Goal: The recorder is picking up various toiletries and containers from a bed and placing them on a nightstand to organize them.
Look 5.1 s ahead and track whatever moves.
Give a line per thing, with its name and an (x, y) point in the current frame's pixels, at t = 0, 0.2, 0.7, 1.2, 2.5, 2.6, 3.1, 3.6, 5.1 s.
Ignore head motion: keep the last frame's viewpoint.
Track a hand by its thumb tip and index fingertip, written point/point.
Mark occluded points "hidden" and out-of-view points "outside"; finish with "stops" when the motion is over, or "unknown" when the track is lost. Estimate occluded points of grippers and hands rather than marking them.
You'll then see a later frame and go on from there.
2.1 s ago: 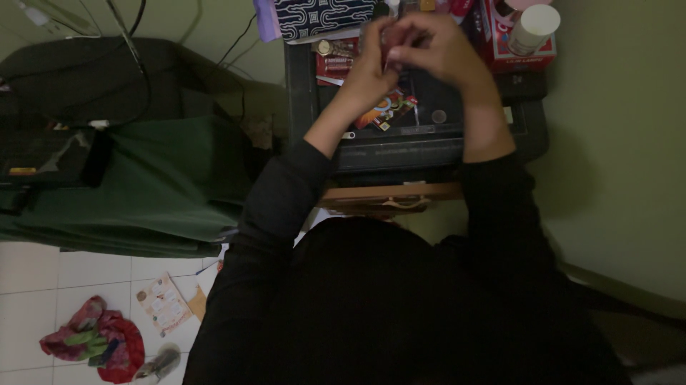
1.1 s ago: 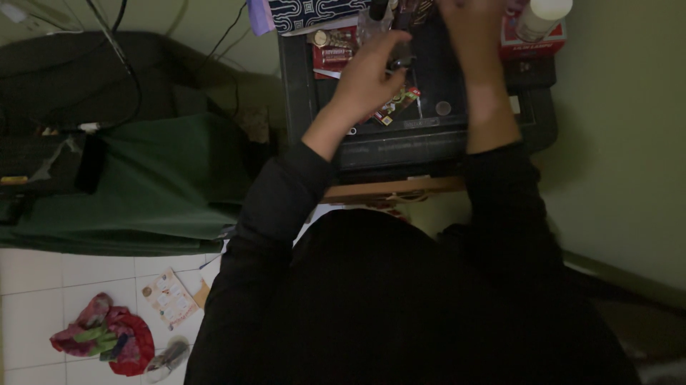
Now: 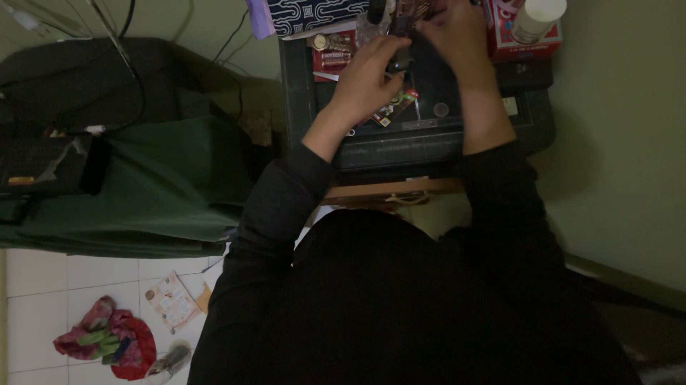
left hand: (398, 78)/(406, 39) (398, 76)/(405, 39) (388, 77)/(397, 41) (303, 174)/(275, 137) outside outside outside outside outside
right hand: (418, 23)/(429, 3) (417, 25)/(428, 5) (424, 50)/(438, 26) (339, 150)/(331, 123) outside outside outside outside outside

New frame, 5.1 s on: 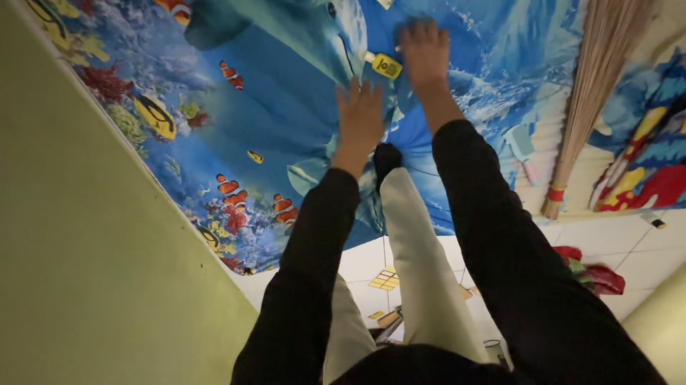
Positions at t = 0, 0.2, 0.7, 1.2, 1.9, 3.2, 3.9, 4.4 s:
yellow bottle with white cap: (385, 65) (385, 65) (384, 77) (374, 74) (421, 105) outside outside outside
green Insto eye drops box: (385, 3) (385, 3) (385, 3) (408, 39) (454, 124) outside outside outside
pink cosmetic tube: hidden outside (417, 4) (425, 54) (440, 145) outside outside outside
small white-capped bottle: hidden (420, 3) (432, 3) (421, 36) (457, 123) outside outside outside
left hand: (377, 113)/(378, 84) (387, 110)/(390, 77) (388, 99)/(396, 69) (388, 91)/(385, 76) (424, 121)/(412, 82) outside outside outside
right hand: (407, 41)/(404, 27) (415, 17)/(418, 0) outside/(426, 3) (397, 48)/(425, 20) (433, 125)/(438, 101) outside outside outside

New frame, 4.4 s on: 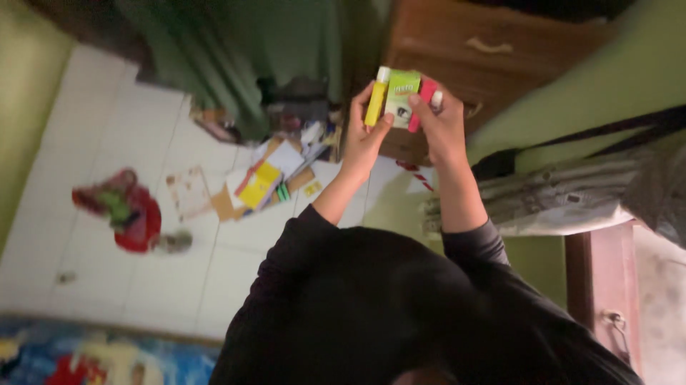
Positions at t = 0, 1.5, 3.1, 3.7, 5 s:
yellow bottle with white cap: (376, 98) outside outside outside outside
green Insto eye drops box: (402, 98) outside outside outside outside
pink cosmetic tube: (423, 102) outside outside hidden hidden
small white-capped bottle: (436, 101) outside hidden hidden hidden
left hand: (390, 113)/(376, 83) outside outside outside outside
right hand: (414, 95)/(414, 75) outside outside outside outside

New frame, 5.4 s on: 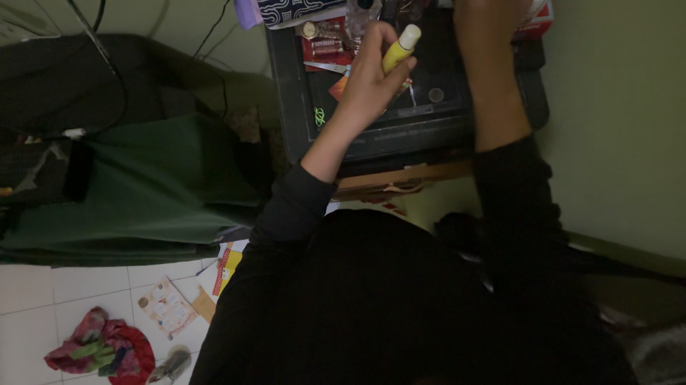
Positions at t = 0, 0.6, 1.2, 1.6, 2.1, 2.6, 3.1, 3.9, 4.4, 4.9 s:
yellow bottle with white cap: (400, 50) (405, 54) (399, 54) (397, 52) (409, 37) (444, 18) (450, 14) (443, 22) (436, 14) (433, 16)
left hand: (413, 59)/(396, 43) (417, 63)/(400, 48) (410, 63)/(394, 47) (407, 66)/(397, 44) (394, 62)/(393, 28) (393, 61)/(385, 19) (441, 51)/(443, 5) (429, 43)/(436, 15) (421, 40)/(430, 9) (418, 41)/(426, 19)

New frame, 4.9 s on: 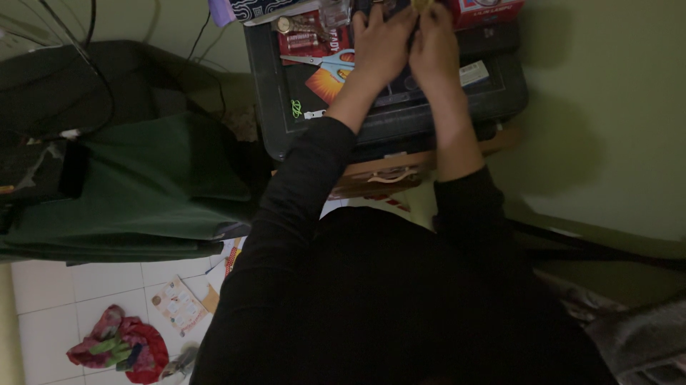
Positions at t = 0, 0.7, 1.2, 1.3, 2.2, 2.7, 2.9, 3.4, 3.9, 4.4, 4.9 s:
left hand: (408, 32)/(416, 9) (405, 25)/outside (396, 32)/(406, 2) (380, 49)/(387, 16) (257, 335)/(209, 338) outside outside outside outside outside outside
right hand: (419, 32)/(422, 6) (420, 28)/outside (418, 31)/outside (412, 40)/(412, 5) (254, 333)/(220, 336) outside outside outside outside outside outside

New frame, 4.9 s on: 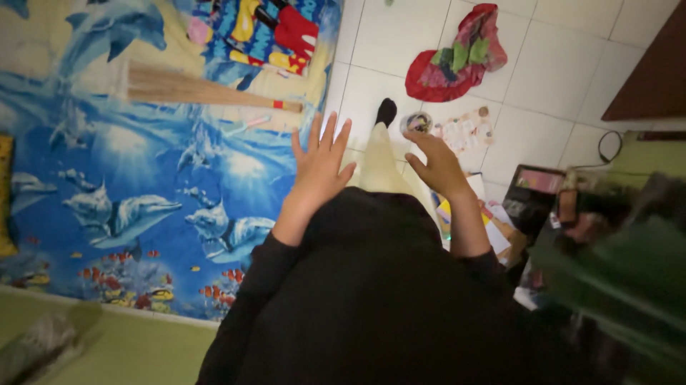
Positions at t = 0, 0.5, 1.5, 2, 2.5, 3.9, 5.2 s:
clear glass bottle with black and gold cap: hidden outside (390, 0) outside outside outside outside
left hand: (352, 167)/(347, 121) (382, 8)/outside (368, 21)/outside outside outside (479, 348)/(511, 357) outside
right hand: (406, 157)/(405, 135) outside (391, 23)/(389, 6) outside outside (500, 381)/outside outside

